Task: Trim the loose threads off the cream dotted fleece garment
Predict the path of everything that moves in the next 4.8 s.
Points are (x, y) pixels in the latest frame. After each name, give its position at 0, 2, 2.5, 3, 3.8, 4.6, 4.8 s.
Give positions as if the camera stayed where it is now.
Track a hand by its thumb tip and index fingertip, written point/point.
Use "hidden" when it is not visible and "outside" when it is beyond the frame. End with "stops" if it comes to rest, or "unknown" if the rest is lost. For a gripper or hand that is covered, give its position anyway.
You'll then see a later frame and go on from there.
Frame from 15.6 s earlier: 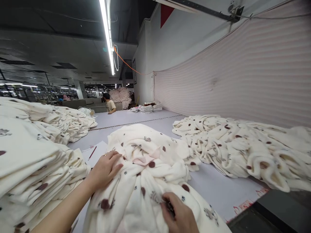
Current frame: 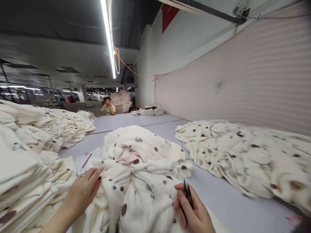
black thread snips: (188, 195) (153, 200) (167, 187) (155, 204) (180, 184) (179, 171) (174, 160)
cream dotted fleece garment: (138, 197) (136, 193) (140, 193) (140, 193) (146, 194) (145, 189) (142, 187)
right hand: (178, 191)/(173, 191) (151, 206)/(147, 201) (169, 193)/(163, 189) (154, 206)/(152, 199) (183, 188)/(181, 196) (170, 173)/(171, 168) (165, 155)/(167, 158)

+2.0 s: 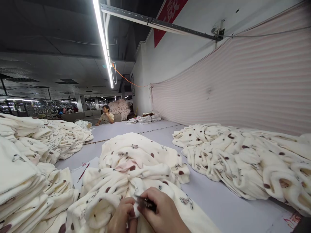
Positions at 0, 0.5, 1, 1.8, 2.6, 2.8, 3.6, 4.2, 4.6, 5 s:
black thread snips: (147, 203) (161, 190) (150, 207) (174, 186) (174, 174) (168, 164) (170, 178) (172, 197) (183, 202) (193, 206)
cream dotted fleece garment: (131, 197) (136, 197) (135, 197) (141, 198) (141, 195) (138, 192) (136, 199) (135, 207) (135, 204) (132, 206)
right hand: (145, 209)/(142, 205) (163, 196)/(158, 193) (149, 210)/(147, 203) (176, 190)/(175, 198) (165, 177)/(166, 172) (160, 160)/(162, 162) unknown

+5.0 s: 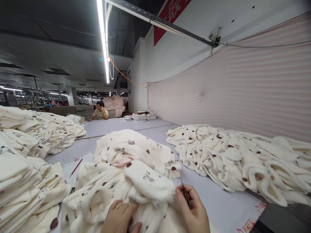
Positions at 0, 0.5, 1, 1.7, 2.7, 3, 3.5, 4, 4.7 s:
black thread snips: (186, 195) (150, 193) (164, 192) (162, 200) (157, 205) (161, 202) (157, 181) (153, 189) (170, 189)
cream dotted fleece garment: (129, 197) (130, 193) (132, 191) (136, 191) (132, 193) (131, 193) (133, 190) (131, 193) (135, 197)
left hand: (133, 221)/(135, 213) (132, 196)/(131, 194) (119, 180)/(120, 178) (152, 206)/(149, 196) (144, 206)/(145, 203) (145, 205)/(145, 202) (139, 190)/(142, 189) (137, 194)/(142, 188) (151, 214)/(152, 197)
right hand: (174, 190)/(174, 190) (148, 196)/(144, 193) (158, 188)/(154, 186) (154, 202)/(155, 201) (155, 210)/(151, 205) (153, 203)/(151, 200) (163, 187)/(156, 182) (157, 194)/(153, 191) (169, 191)/(169, 200)

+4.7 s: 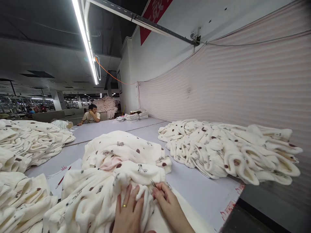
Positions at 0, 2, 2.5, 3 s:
black thread snips: (155, 186) (154, 189) (148, 178) (143, 183)
cream dotted fleece garment: (121, 199) (121, 191) (119, 191) (117, 194)
right hand: (154, 189)/(155, 197) (143, 190)/(148, 193) (141, 181)/(142, 183) (139, 183)/(138, 193)

